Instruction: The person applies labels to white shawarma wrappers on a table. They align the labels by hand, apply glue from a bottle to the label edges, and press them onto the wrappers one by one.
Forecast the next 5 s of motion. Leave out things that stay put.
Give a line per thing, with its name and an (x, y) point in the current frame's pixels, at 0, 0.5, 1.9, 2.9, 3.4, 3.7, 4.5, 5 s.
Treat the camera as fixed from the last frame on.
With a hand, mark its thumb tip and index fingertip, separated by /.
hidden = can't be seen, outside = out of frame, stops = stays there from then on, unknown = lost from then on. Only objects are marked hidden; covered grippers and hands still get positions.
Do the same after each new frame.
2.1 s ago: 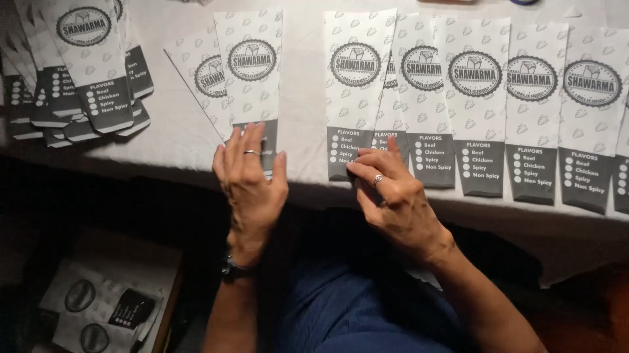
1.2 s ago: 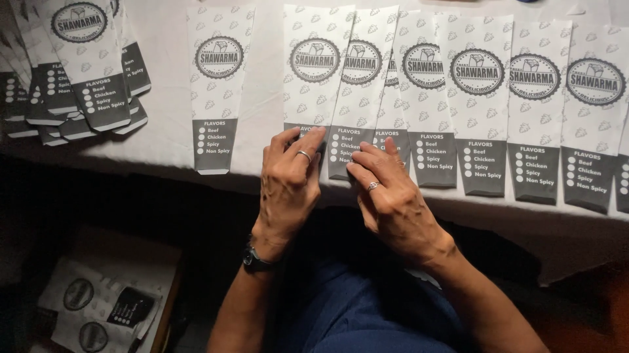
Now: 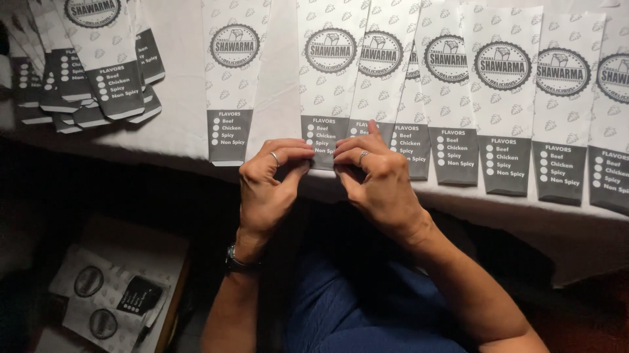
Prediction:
white shawarma wrapper: (233, 76) (254, 71) (274, 77) (278, 77) stops
white shawarma wrapper: (101, 38) (101, 38) (101, 38) (101, 38) (103, 35) (96, 29) (243, 63) (237, 69)
left hand: (309, 160)/(313, 155) (262, 145)/(265, 118) (266, 160)/(264, 158) (276, 152)/(261, 153) (159, 82)/(125, 61) (97, 82)/(105, 52) (250, 124)/(256, 98) (247, 163)/(238, 149)
right hand: (335, 164)/(337, 165) (340, 166)/(328, 160) (282, 162)/(290, 163) (291, 164)/(294, 158) (292, 162)/(286, 155) (316, 169)/(277, 153) (298, 165)/(281, 147) (244, 161)/(248, 149)

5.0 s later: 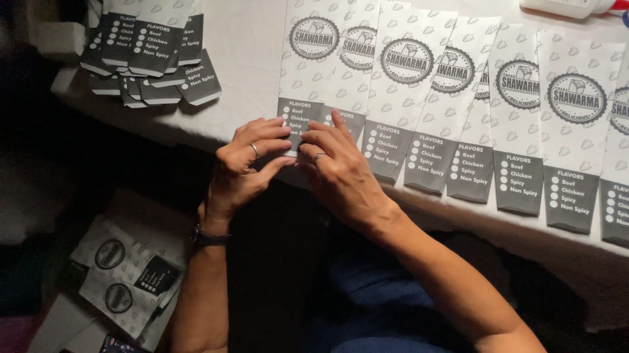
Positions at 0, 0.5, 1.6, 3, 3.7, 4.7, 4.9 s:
white shawarma wrapper: hidden hidden (138, 6) (265, 57) (266, 58) (272, 57) (272, 57)
left hand: (298, 161)/(292, 146) (284, 145)/(282, 142) (115, 38)/(120, 1) (240, 142)/(235, 128) (239, 129)/(234, 129) (153, 48)/(95, 10) (102, 45)/(107, 30)
right hand: (295, 159)/(301, 147) (296, 145)/(302, 152) (302, 145)/(302, 148) (252, 143)/(257, 144) (256, 135)/(262, 139) (260, 128)/(260, 136) (257, 128)/(262, 134)

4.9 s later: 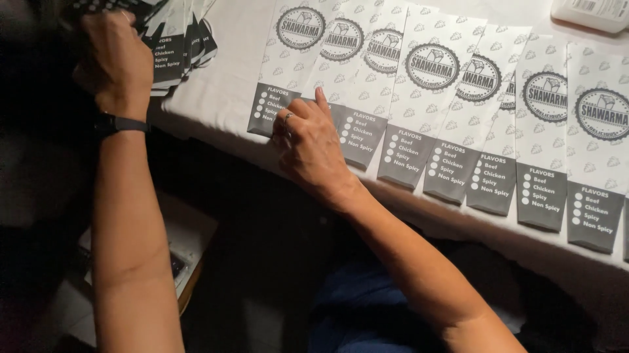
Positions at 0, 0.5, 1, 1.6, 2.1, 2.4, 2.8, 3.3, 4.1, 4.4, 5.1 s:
white shawarma wrapper: hidden (174, 14) (247, 44) (248, 43) (250, 45) (253, 44) (261, 44) (261, 44) hidden hidden hidden
white glue bottle with red nozzle: (593, 13) (593, 13) (593, 13) (593, 13) (593, 13) (593, 13) (593, 13) (598, 33) outside outside outside
left hand: (129, 35)/(135, 20) (176, 36)/(172, 35) (248, 93)/(245, 72) (218, 124)/(220, 112) (213, 110)/(210, 114) (212, 110)/(216, 104) (229, 117)/(233, 103) (238, 120)/(232, 108) outside outside outside
right hand: (279, 126)/(284, 133) (286, 130)/(282, 136) (281, 135)/(271, 137) (229, 125)/(235, 123) (231, 114)/(238, 123) (228, 116)/(237, 120) (232, 127)/(237, 127) (610, 37)/(597, 18) outside outside outside

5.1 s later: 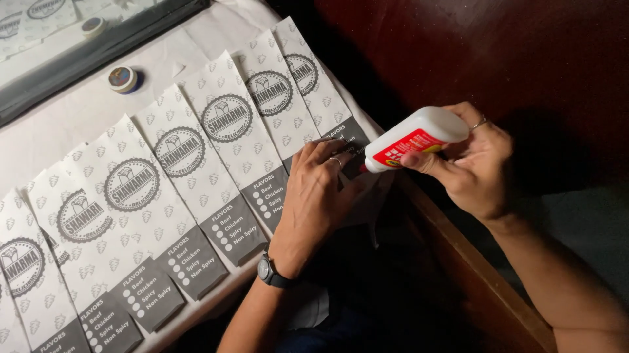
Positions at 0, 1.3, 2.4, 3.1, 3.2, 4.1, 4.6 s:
white glue bottle with red nozzle: (413, 140) (439, 132) (409, 148) (445, 125) (455, 119) (370, 162) (407, 147)
left hand: (369, 176)/(359, 154) (367, 185)/(356, 157) (359, 177)/(351, 157) (368, 177)/(348, 164) (344, 173)/(345, 163) (323, 208)/(320, 191) (323, 192)/(331, 183)
right hand: (404, 158)/(428, 129) (431, 148)/(452, 133) (405, 162)/(427, 145) (443, 137)/(466, 136) (456, 130)/(479, 139) (352, 187)/(369, 160) (390, 172)/(413, 154)

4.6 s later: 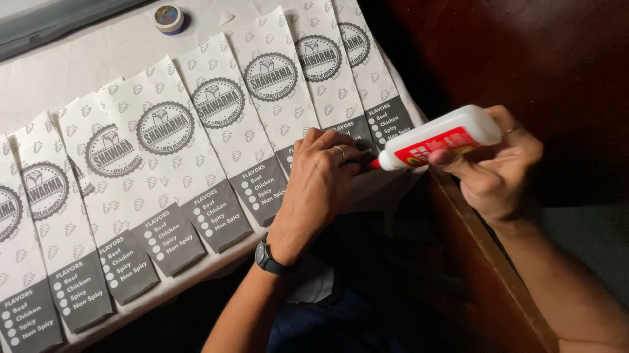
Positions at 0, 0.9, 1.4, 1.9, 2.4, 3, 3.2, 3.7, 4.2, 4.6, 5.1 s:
white glue bottle with red nozzle: (437, 139) (408, 143) (422, 140) (354, 165) (390, 152) (411, 147) (412, 140) (330, 174) (350, 165) (314, 183) (411, 131)
left hand: (357, 165)/(366, 157) (368, 173)/(359, 155) (319, 177)/(313, 179) (315, 199)/(314, 179) (311, 180)/(319, 174) (295, 187)/(319, 171) (303, 184)/(303, 171) (271, 225)/(272, 202) (276, 209)/(276, 202) (250, 208)/(273, 201) (231, 215)/(255, 202)
right hand: (433, 153)/(460, 138) (410, 154)/(433, 140) (425, 152)/(457, 137) (351, 179)/(374, 152) (385, 166)/(412, 148) (415, 154)/(445, 140) (419, 151)/(445, 136) (327, 190)/(346, 163) (344, 180)/(369, 160) (313, 197)/(332, 169) (420, 155)/(451, 143)

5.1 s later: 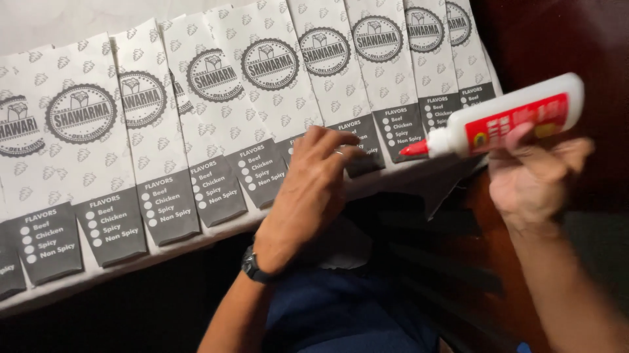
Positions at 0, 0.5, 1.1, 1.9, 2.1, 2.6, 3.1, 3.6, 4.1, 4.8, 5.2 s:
white glue bottle with red nozzle: (504, 120) (416, 159) (403, 163) (413, 158) (414, 155) (324, 174) (361, 162) (345, 164) (313, 171) (305, 172) (270, 186)
left hand: (333, 165)/(359, 156) (316, 193)/(314, 177) (318, 188)/(314, 177) (282, 182)/(310, 170) (277, 176)/(280, 168) (266, 217)/(262, 191) (264, 194)/(261, 191) (239, 191)/(261, 191) (211, 222)/(206, 214) (210, 216)/(205, 213) (195, 213)/(207, 211)
right hand: (508, 143)/(544, 136) (420, 167)/(447, 150) (401, 169)/(426, 163) (414, 162)/(439, 144) (417, 161)/(448, 118) (321, 187)/(346, 166) (364, 171)/(406, 151) (343, 177)/(370, 163) (318, 178)/(345, 166) (302, 182)/(327, 168) (269, 202)/(292, 173)

